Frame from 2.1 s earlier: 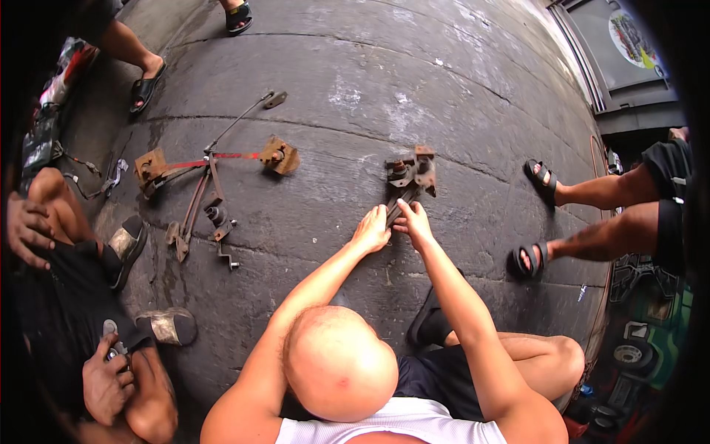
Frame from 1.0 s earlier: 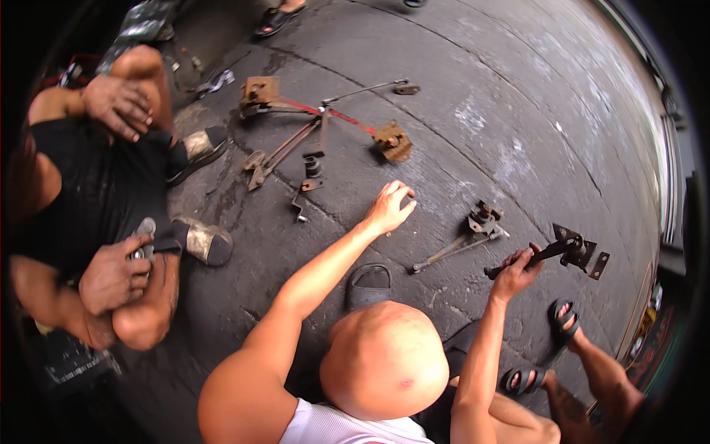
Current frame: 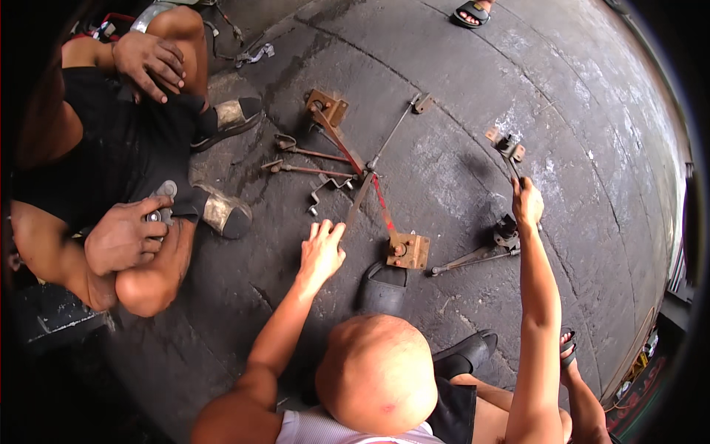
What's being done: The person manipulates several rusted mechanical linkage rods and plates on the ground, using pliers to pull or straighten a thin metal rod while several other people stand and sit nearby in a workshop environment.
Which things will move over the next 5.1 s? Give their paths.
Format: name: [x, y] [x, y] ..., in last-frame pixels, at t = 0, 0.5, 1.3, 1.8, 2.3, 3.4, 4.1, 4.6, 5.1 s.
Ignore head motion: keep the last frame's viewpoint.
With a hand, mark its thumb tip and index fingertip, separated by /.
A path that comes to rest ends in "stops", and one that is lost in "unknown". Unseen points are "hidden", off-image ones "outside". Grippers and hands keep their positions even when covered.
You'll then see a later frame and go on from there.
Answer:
dark linkage rod with rusty bracket: [511, 163] [487, 167] stops
rusty multi-rod linkage with red arm and plates: [369, 174] [369, 171] [382, 169] [375, 173] [378, 175] [382, 182] stops
left hand: [340, 250]/[343, 227] [365, 194]/[362, 166] [375, 163]/[386, 148] [372, 169]/[379, 148] [376, 171]/[384, 150] [382, 174]/[387, 150] [383, 165]/[385, 145] stops
right hand: [517, 182]/[523, 183] [425, 180]/[428, 175] [387, 177]/[395, 176] [385, 175]/[390, 179] [386, 175]/[389, 185] [387, 183]/[392, 188] [385, 183]/[389, 187] stops

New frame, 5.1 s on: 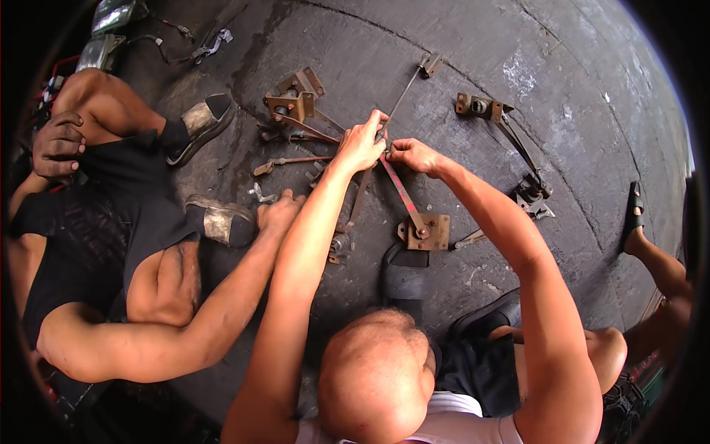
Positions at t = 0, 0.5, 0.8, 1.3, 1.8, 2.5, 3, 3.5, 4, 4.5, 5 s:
left hand: [381, 139]/[381, 118] [380, 143]/[379, 120] [381, 144]/[381, 120] [382, 143]/[380, 119] [378, 144]/[373, 117] [377, 135]/[376, 114] [376, 133]/[375, 111] [382, 146]/[387, 138] [382, 145]/[386, 140] stops
right hand: [385, 157]/[391, 163] [385, 159]/[386, 163] [390, 161]/[392, 162] [393, 154]/[390, 147] [390, 153]/[386, 159] [387, 142]/[390, 142] [395, 143]/[394, 144] [388, 151]/[390, 149] [385, 150]/[385, 150] [387, 150]/[387, 148] [374, 180]/[376, 179]

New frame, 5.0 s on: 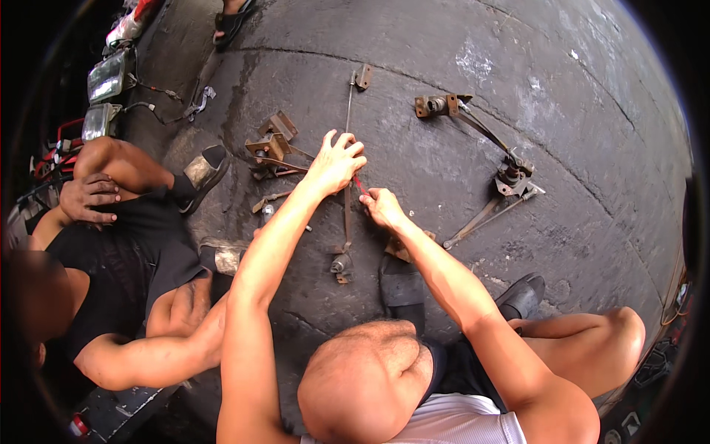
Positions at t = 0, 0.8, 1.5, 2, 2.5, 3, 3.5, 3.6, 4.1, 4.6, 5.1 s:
left hand: [355, 168]/[358, 163] [352, 153]/[360, 149] [358, 168]/[359, 163] [361, 168]/[368, 166] [360, 167]/[368, 162] [364, 168]/[366, 165] [361, 180]/[364, 169] [361, 178]/[363, 168] [364, 174]/[364, 168] [361, 172]/[362, 166] [356, 178]/[359, 169]
right hand: [360, 197]/[363, 197] [355, 173]/[362, 158] [361, 172]/[368, 170] [375, 164]/[376, 171] [374, 162]/[373, 169] [391, 151]/[388, 154] [368, 178]/[370, 181] [365, 177]/[367, 181] [370, 174]/[374, 177] [369, 173]/[368, 176] [364, 165]/[362, 167]

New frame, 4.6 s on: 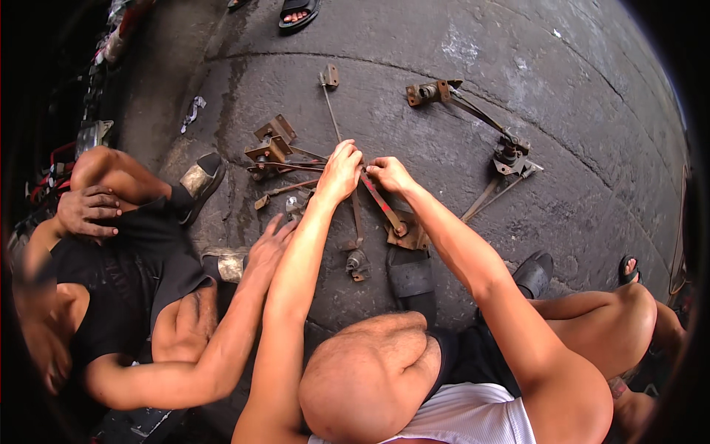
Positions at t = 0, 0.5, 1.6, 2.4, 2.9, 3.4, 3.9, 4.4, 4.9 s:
rusty multi-rod linkage with red arm and plates: [362, 172] [359, 172] [354, 166] [354, 158] [357, 153] [368, 153] [349, 168] [352, 174] [301, 236]
left hand: [357, 166]/[359, 159] [353, 172]/[356, 163] [358, 161]/[356, 152] [350, 164]/[357, 151] [359, 151]/[361, 147] [363, 140]/[362, 138] [312, 279]/[314, 277] outside [225, 357]/[204, 355]
right hand: [366, 166]/[365, 170] [360, 159]/[358, 162] [356, 178]/[357, 172] [364, 171]/[364, 166] [360, 154]/[364, 152] [373, 148]/[375, 147] [348, 136]/[343, 133] [340, 161]/[334, 162] [298, 260]/[281, 238]

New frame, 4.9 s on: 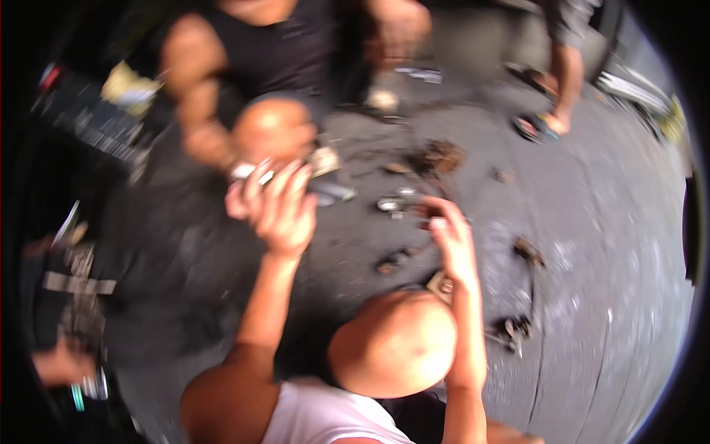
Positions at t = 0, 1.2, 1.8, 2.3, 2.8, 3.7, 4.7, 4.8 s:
rusty multi-rod linkage with red arm and plates: [438, 216] [459, 223] [458, 228] [459, 228] [457, 228] [427, 233] stops
green-handled pliers: [316, 189] [491, 255] [484, 240] [484, 239] [483, 237] [455, 252] [464, 261] [462, 260]
left hand: [307, 195]/[298, 173] [462, 258]/[464, 251] [460, 275]/[463, 265] [456, 275]/[465, 250] [435, 257]/[447, 232] [397, 255]/[413, 239] [406, 249]/[414, 231] [408, 250]/[416, 232]
right hand: [426, 223]/[420, 202] [492, 275]/[498, 271] [493, 261]/[492, 248] [495, 260]/[493, 246] [493, 256]/[489, 243] [455, 263]/[458, 254] [461, 262]/[459, 265] [461, 261]/[461, 265]

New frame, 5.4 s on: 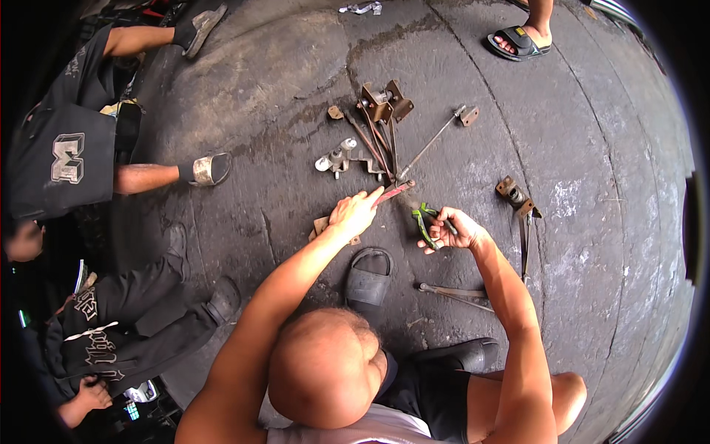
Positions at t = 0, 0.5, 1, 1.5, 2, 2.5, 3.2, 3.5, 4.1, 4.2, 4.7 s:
rusty multi-rod linkage with red arm and plates: [397, 184] [394, 185] [393, 185] [395, 184] [394, 181] [403, 169] [396, 175] [400, 172] [394, 170] [388, 165] [391, 169]
green-handled pliers: [425, 216] [421, 215] [421, 215] [418, 219] [411, 214] [433, 231] [424, 229] [428, 231] [427, 232] [427, 231] [436, 227]
left hand: [373, 209]/[379, 187] [371, 209]/[377, 188] [371, 210]/[377, 188] [372, 208]/[378, 187] [374, 206]/[380, 184] [417, 188]/[424, 176] [414, 192]/[414, 184] [412, 189]/[409, 185] [389, 189]/[389, 180] [378, 184]/[379, 167] [362, 187]/[361, 167]
right hand: [438, 216]/[441, 225] [437, 217]/[432, 224] [431, 218]/[414, 218] [419, 234]/[412, 219] [430, 230]/[423, 209] [447, 242]/[445, 232] [434, 241]/[439, 225] [434, 244]/[439, 229] [437, 237]/[438, 224] [438, 237]/[437, 224] [444, 238]/[445, 226]

